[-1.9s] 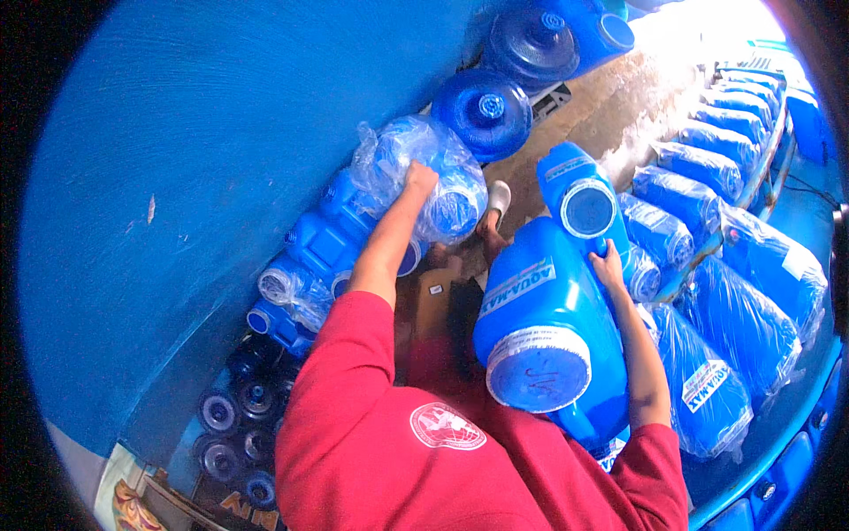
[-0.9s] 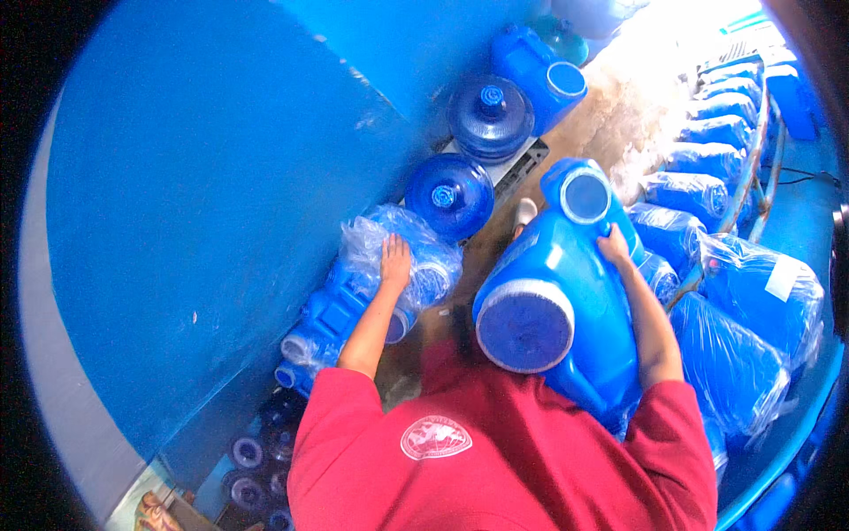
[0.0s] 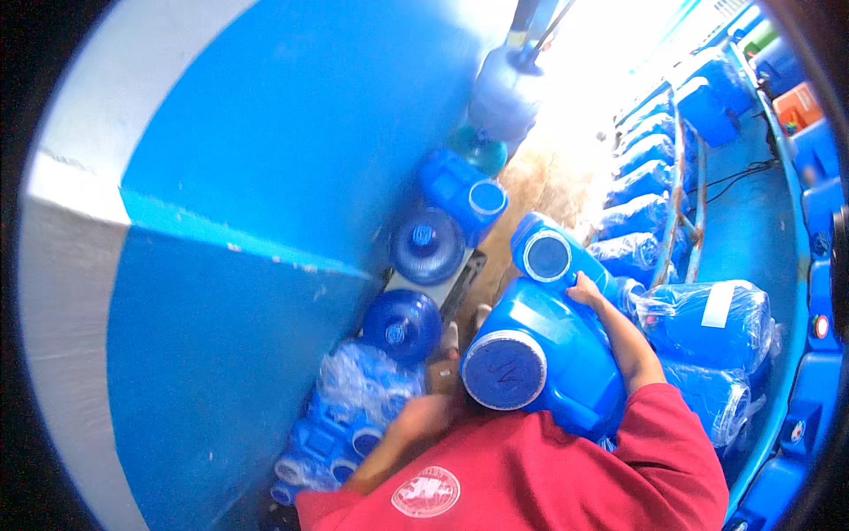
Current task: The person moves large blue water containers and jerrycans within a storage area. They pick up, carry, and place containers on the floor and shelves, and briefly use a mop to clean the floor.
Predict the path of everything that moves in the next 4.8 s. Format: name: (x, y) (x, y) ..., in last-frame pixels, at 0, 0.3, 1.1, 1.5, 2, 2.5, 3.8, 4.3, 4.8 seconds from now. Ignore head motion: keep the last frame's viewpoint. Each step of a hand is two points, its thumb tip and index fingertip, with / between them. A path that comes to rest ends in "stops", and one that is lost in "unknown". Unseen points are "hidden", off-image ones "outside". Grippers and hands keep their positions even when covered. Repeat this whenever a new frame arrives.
blue jerrycan with light blue cap: (544, 358) (541, 331) (593, 179) (604, 118) (604, 72) (584, 6) (484, 30) (481, 20) (481, 20)
blue jerrycan with dark cap: (560, 260) (570, 243) (605, 164) (611, 117) (612, 76) (583, 45) (516, 26) (510, 17) (510, 17)
left hand: (451, 413)/(449, 408) (520, 393)/(522, 377) (641, 147)/(648, 159) (641, 77)/(646, 90) (625, 35)/(632, 44) outside/(584, 3) (492, 26)/(482, 31) outside outside
right hand: (567, 291)/(576, 276) (579, 265)/(585, 256) (611, 170)/(610, 175) (625, 118)/(626, 122) (615, 73)/(616, 75) (583, 40)/(586, 43) (519, 24)/(521, 27) (493, 9)/(498, 7) outside

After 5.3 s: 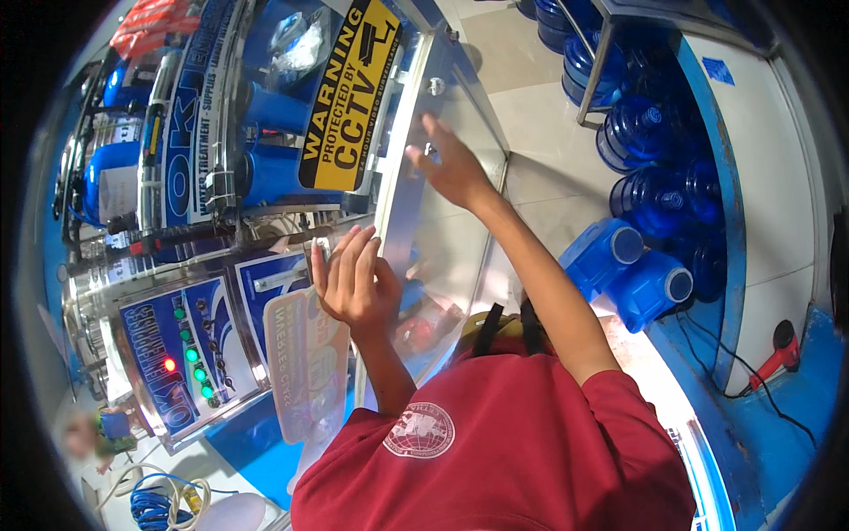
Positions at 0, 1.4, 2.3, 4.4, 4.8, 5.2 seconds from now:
aluminium-framed glass door with CCTV sign: (405, 252) (348, 147) (397, 148) (328, 112) (333, 192) (299, 188)
round translucent blue water jug: hidden (374, 111) (390, 135) (444, 92) (445, 92) (448, 104)
left hand: (362, 256)/(376, 244) (300, 58)/(296, 72) (344, 63)/(342, 75) (384, 78)/(371, 65) (395, 122)/(387, 118) (361, 120)/(362, 120)
right hand: (415, 151)/(435, 114) (379, 113)/(378, 115) (392, 138)/(391, 134) (434, 96)/(446, 99) (437, 88)/(441, 95) (450, 111)/(456, 114)

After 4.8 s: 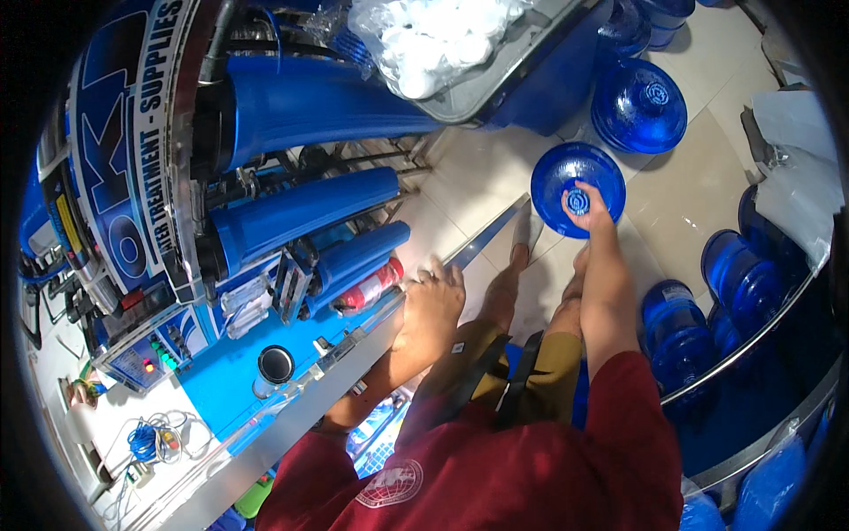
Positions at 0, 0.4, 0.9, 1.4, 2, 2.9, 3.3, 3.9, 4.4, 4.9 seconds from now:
blue jerrycan with light blue cap: hidden hidden hidden hidden (510, 400) (511, 398) (499, 405) (545, 414) (705, 428) hidden
blue jerrycan with dark cap: hidden hidden hidden hidden (510, 448) (510, 425) (502, 431) (539, 438) (764, 385) hidden
aluminium-framed glass door with CCTV sign: (312, 385) (282, 342) (256, 326) (239, 289) (276, 305) (274, 371) stops
round translucent blue water jug: (577, 190) (562, 206) (527, 221) (508, 228) (504, 220) stops
left hand: (441, 300)/(448, 263) (411, 253)/(415, 249) (394, 228)/(400, 219) (391, 205)/(402, 188) (373, 174)/(391, 159) (486, 412)/(496, 399) (491, 393)/(490, 381) (519, 388)/(501, 390) (625, 377)/(582, 390) unknown
right hand: (576, 181)/(572, 185) (552, 216)/(554, 222) (510, 255)/(541, 249) (502, 235)/(515, 239) (514, 269)/(514, 265) (497, 434)/(494, 437) (500, 422)/(497, 420) (548, 414)/(554, 418) (757, 355)/(751, 357) unknown

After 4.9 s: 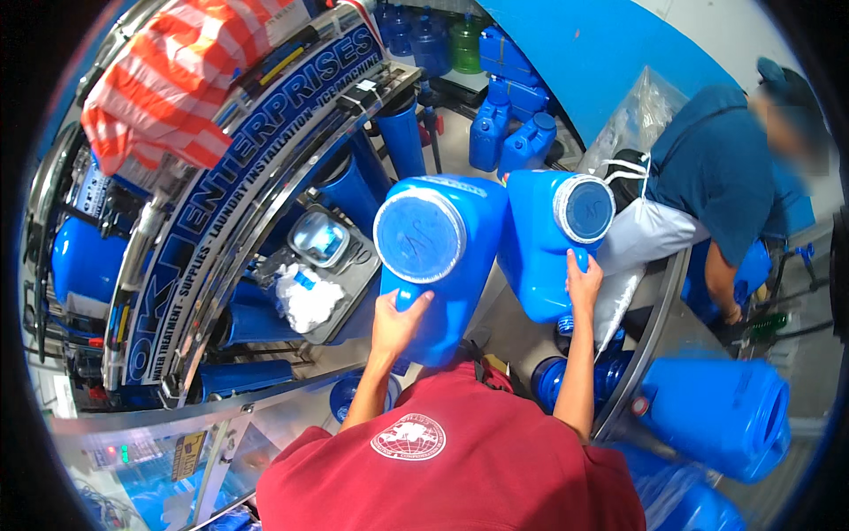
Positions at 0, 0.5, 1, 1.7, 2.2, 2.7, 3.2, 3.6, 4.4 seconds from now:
blue jerrycan with light blue cap: (442, 263) (476, 65) (451, 34) (418, 38) (391, 61) (384, 79) (390, 89) (393, 92) (391, 98)
blue jerrycan with dark cap: (554, 242) (576, 98) (538, 41) (513, 22) (454, 5) (407, 46) (404, 57) (413, 55) (413, 55)
left hand: (429, 294)/(422, 310) (467, 90)/(464, 104) (459, 51)/(461, 55) (419, 43)/(420, 50) (391, 64)/(390, 69) (388, 76)/(383, 82) (390, 88)/(387, 92) (397, 89)/(392, 93) (384, 95)/(381, 97)
right hand: (570, 251)/(571, 266) (589, 133)/(591, 147) (559, 59)/(562, 68) (531, 52)/(536, 57) (472, 36)/(473, 40) (422, 71)/(424, 76) (411, 85)/(412, 91) (457, 112)/(460, 116) (472, 127)/(474, 135)

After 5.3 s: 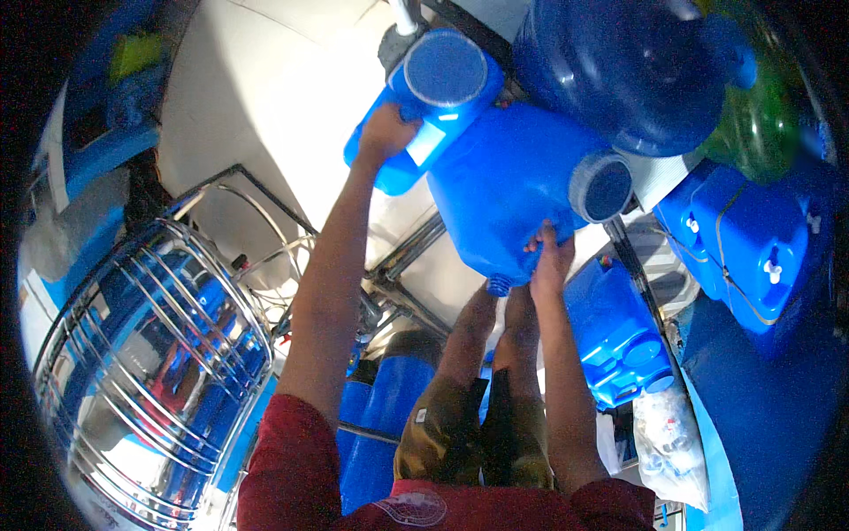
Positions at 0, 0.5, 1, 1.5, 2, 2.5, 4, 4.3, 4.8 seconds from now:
blue jerrycan with light blue cap: (424, 113) (419, 118) (406, 100) (406, 100) (406, 100) (406, 100) (406, 100) hidden hidden
blue jerrycan with dark cap: (521, 189) (486, 170) (472, 170) (479, 178) (479, 183) (475, 178) (515, 253) (515, 253) hidden
mop with red handle and dark head: (403, 37) (403, 37) (395, 35) (312, 1) outside outside hidden hidden hidden
left hand: (421, 119)/(405, 117) (426, 135)/(409, 136) unknown
right hand: (546, 222)/(548, 220) (480, 206)/(497, 201) (496, 211)/(508, 212) (497, 216)/(511, 219) (496, 214)/(517, 223) (486, 217)/(519, 223) (436, 354)/(441, 346) (455, 427)/(455, 419) (517, 444)/(519, 441)

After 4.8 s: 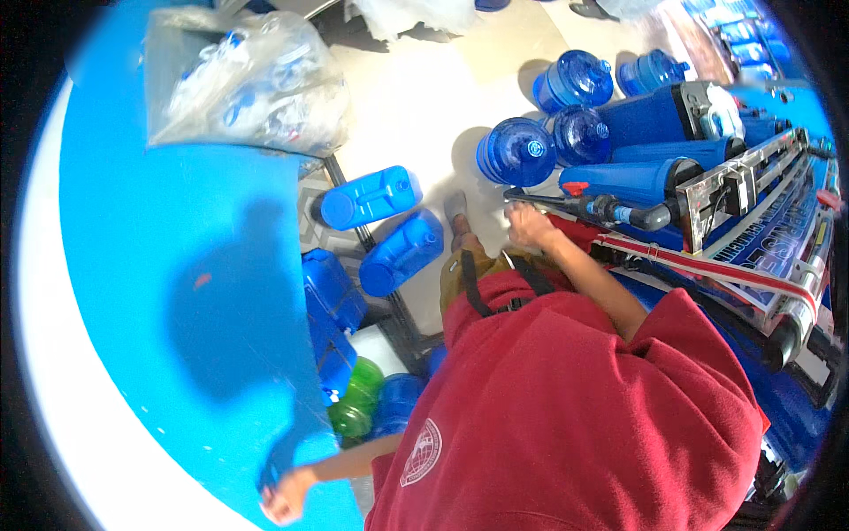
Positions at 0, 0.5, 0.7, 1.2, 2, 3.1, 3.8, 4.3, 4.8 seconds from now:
aluminium-framed glass door with CCTV sign: hidden hidden hidden (742, 57) hidden hidden (753, 84) hidden hidden
left hand: (253, 507)/(250, 499) (416, 30)/(419, 34) (446, 28)/(448, 38) outside unknown
right hand: (512, 227)/(511, 214) (520, 156)/(524, 155) (565, 117)/(571, 122) (754, 154)/(762, 167) (773, 135)/(783, 144) unknown

